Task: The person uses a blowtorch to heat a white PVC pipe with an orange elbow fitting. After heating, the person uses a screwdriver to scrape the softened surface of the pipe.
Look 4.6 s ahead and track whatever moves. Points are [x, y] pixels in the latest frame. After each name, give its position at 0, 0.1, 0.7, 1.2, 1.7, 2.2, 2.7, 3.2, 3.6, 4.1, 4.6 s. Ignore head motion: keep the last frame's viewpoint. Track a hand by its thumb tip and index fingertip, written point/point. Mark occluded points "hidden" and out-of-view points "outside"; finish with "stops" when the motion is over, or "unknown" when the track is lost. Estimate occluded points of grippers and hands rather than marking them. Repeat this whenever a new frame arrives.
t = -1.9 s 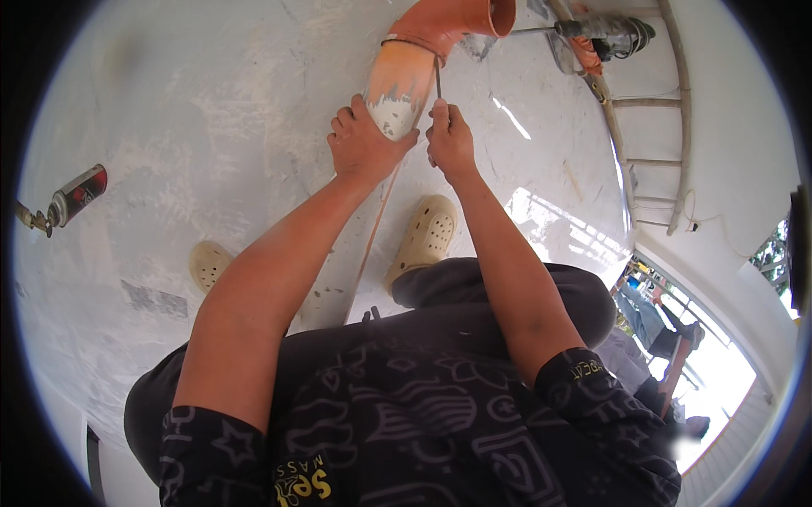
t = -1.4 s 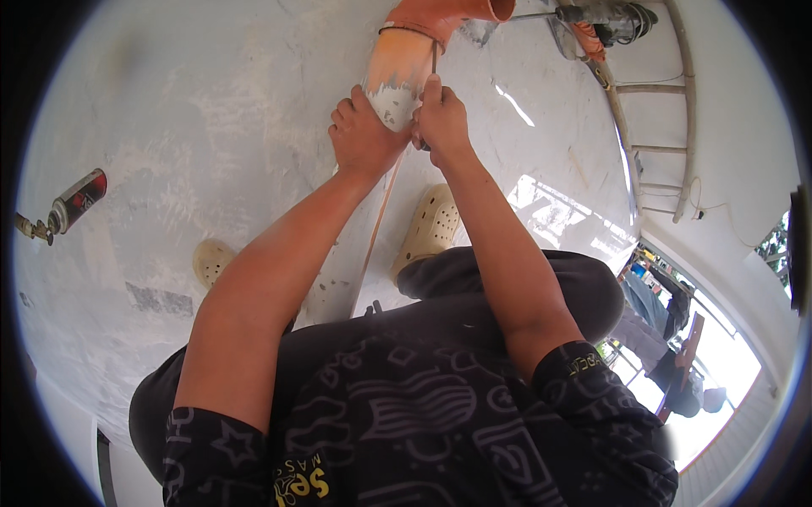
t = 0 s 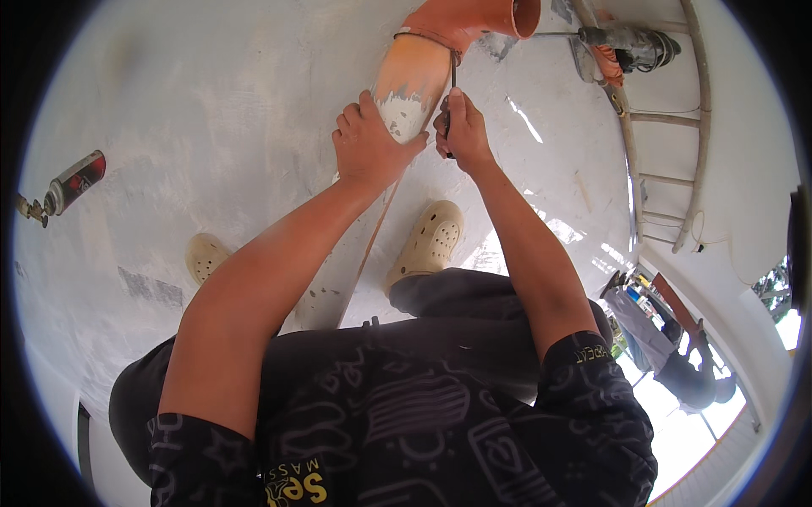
black-handled screwdriver: [450, 104] [470, 88] [456, 103] [476, 99] [470, 102] [464, 94] [445, 91] [480, 84] [474, 84] [466, 79] [465, 74]
right hand: [453, 91]/[439, 112] [461, 87]/[466, 97] [459, 84]/[441, 108] [462, 110]/[475, 112] [465, 113]/[469, 92] [453, 96]/[458, 81] [448, 80]/[446, 72] [467, 84]/[468, 71] [460, 83]/[467, 65] [453, 76]/[458, 61] [452, 70]/[457, 57]

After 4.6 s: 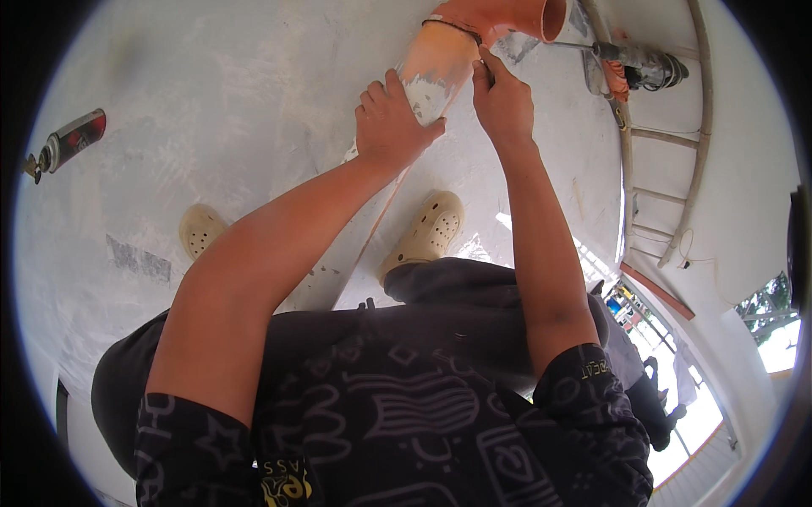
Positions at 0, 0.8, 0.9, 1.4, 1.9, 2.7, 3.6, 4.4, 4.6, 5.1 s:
black-handled screwdriver: [486, 71] [480, 75] [481, 74] [469, 77] [483, 72] [474, 69] [480, 80] [473, 60] [466, 67] [461, 43]
right hand: [475, 65]/[480, 53] [472, 78]/[478, 66] [472, 79]/[479, 65] [464, 91]/[470, 75] [478, 81]/[483, 68] [461, 71]/[477, 66] [473, 86]/[480, 76] [461, 60]/[473, 51] [456, 76]/[469, 65] [447, 49]/[461, 40]

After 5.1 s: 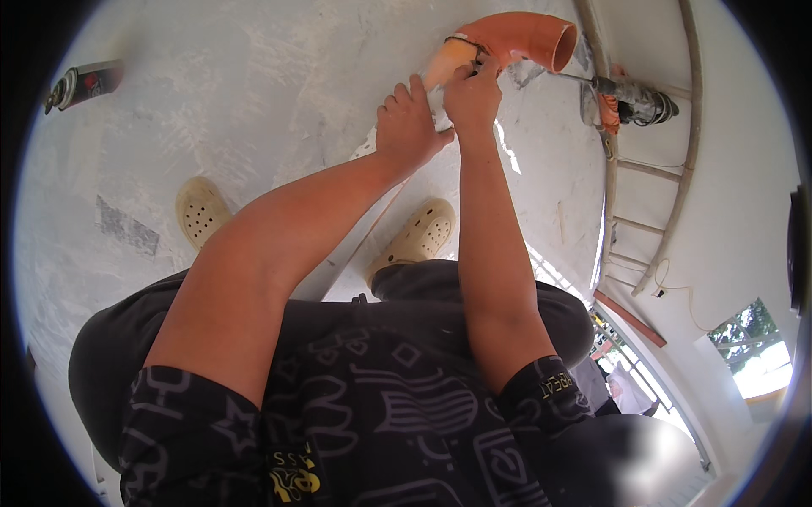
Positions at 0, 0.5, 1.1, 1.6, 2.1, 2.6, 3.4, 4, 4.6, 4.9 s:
white PVC pipe with orange elbow: [438, 100] [420, 91] [421, 92] [421, 91] [422, 91] [425, 91] [424, 91] [425, 90] [419, 90] [417, 87]
black-handled screwdriver: [477, 63] [481, 75] [474, 79] [480, 76] [480, 76] [472, 100] [483, 81] [470, 97] [465, 79] [456, 79]
left hand: [449, 135]/[412, 80] [433, 127]/[387, 75] [435, 123]/[394, 70] [434, 126]/[394, 72] [434, 126]/[394, 71] [436, 124]/[395, 68] [436, 126]/[395, 70] [437, 124]/[397, 70] [435, 122]/[392, 68] [429, 124]/[393, 69]
right hand: [464, 66]/[477, 60] [481, 72]/[480, 68] [468, 83]/[474, 76] [474, 71]/[480, 65] [472, 72]/[480, 64] [467, 109]/[471, 97] [478, 79]/[482, 72] [464, 104]/[472, 93] [458, 83]/[466, 78] [458, 81]/[453, 77]

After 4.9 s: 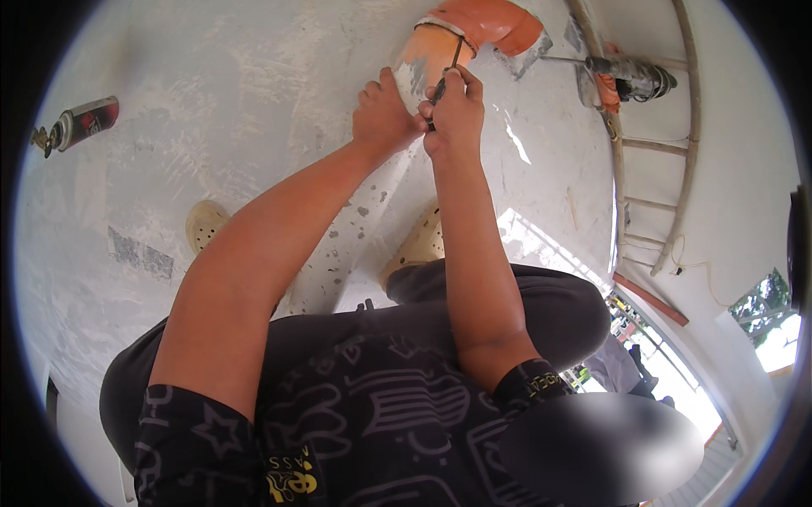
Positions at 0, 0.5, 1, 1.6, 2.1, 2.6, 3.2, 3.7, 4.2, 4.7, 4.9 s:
black-handled screwdriver: [447, 76] [463, 79] [459, 79] [463, 77] [472, 72] [465, 81] [466, 71] [469, 75] [465, 77] [471, 62] [468, 71]
right hand: [448, 78]/[444, 74] [459, 87]/[462, 79] [456, 84]/[460, 78] [456, 80]/[462, 74] [468, 65]/[470, 60] [458, 84]/[463, 76] [461, 66]/[468, 62] [458, 79]/[466, 71] [459, 83]/[465, 75] [461, 57]/[470, 47] [460, 72]/[468, 62]

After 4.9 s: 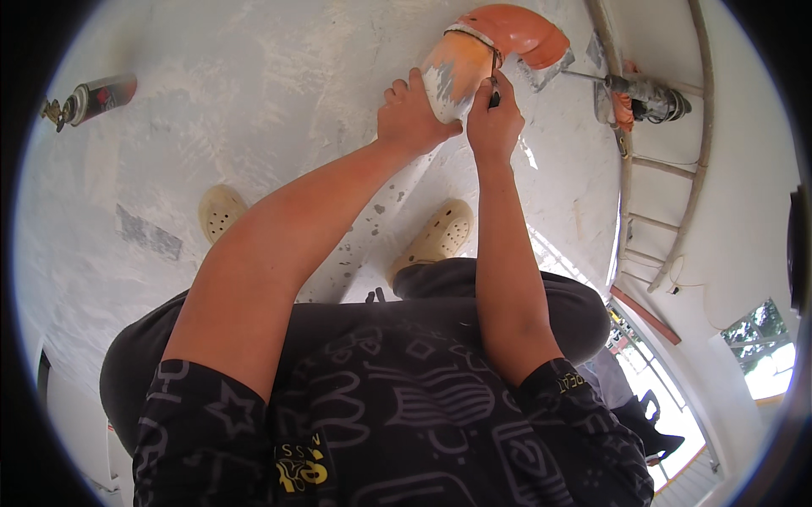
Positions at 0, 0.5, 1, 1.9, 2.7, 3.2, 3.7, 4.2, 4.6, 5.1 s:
black-handled screwdriver: [494, 81] [483, 92] [487, 81] [494, 75] [501, 93] [487, 77] [492, 78] [499, 78] [519, 72] [501, 72]
right hand: [486, 82]/[493, 71] [475, 97]/[481, 88] [482, 87]/[487, 82] [488, 81]/[493, 77] [494, 98]/[501, 90] [480, 81]/[486, 76] [485, 85]/[490, 80] [490, 75]/[496, 71] [512, 76]/[514, 63] [489, 71]/[499, 64]

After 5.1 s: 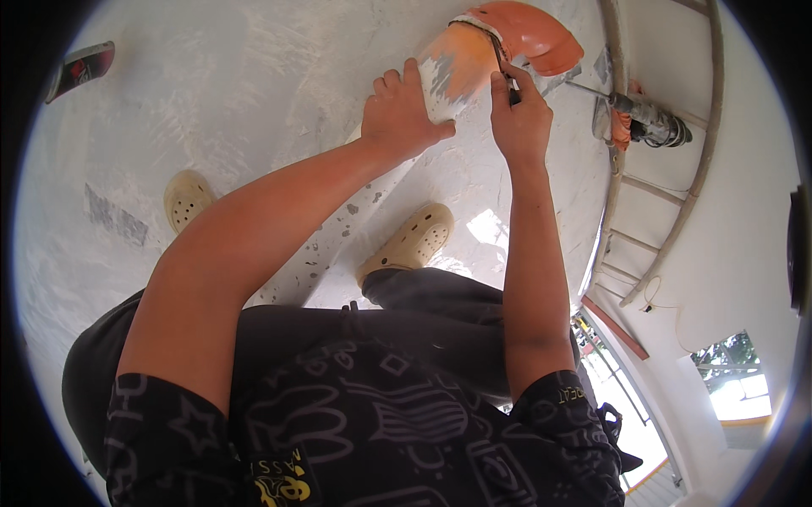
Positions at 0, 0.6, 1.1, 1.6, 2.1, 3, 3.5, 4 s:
white PVC pipe with orange elbow: [440, 91] [441, 91] [441, 91] [431, 83] [443, 100] [437, 99] [430, 114] [405, 110]
black-handled screwdriver: [506, 75] [528, 74] [526, 65] [474, 35] [535, 95] [519, 100] [526, 107] [504, 91]
right hand: [494, 72]/[505, 66] [510, 71]/[515, 63] [510, 59]/[510, 47] [453, 66]/[462, 56] [522, 95]/[523, 81] [507, 104]/[515, 90] [514, 113]/[524, 93] [491, 91]/[502, 74]

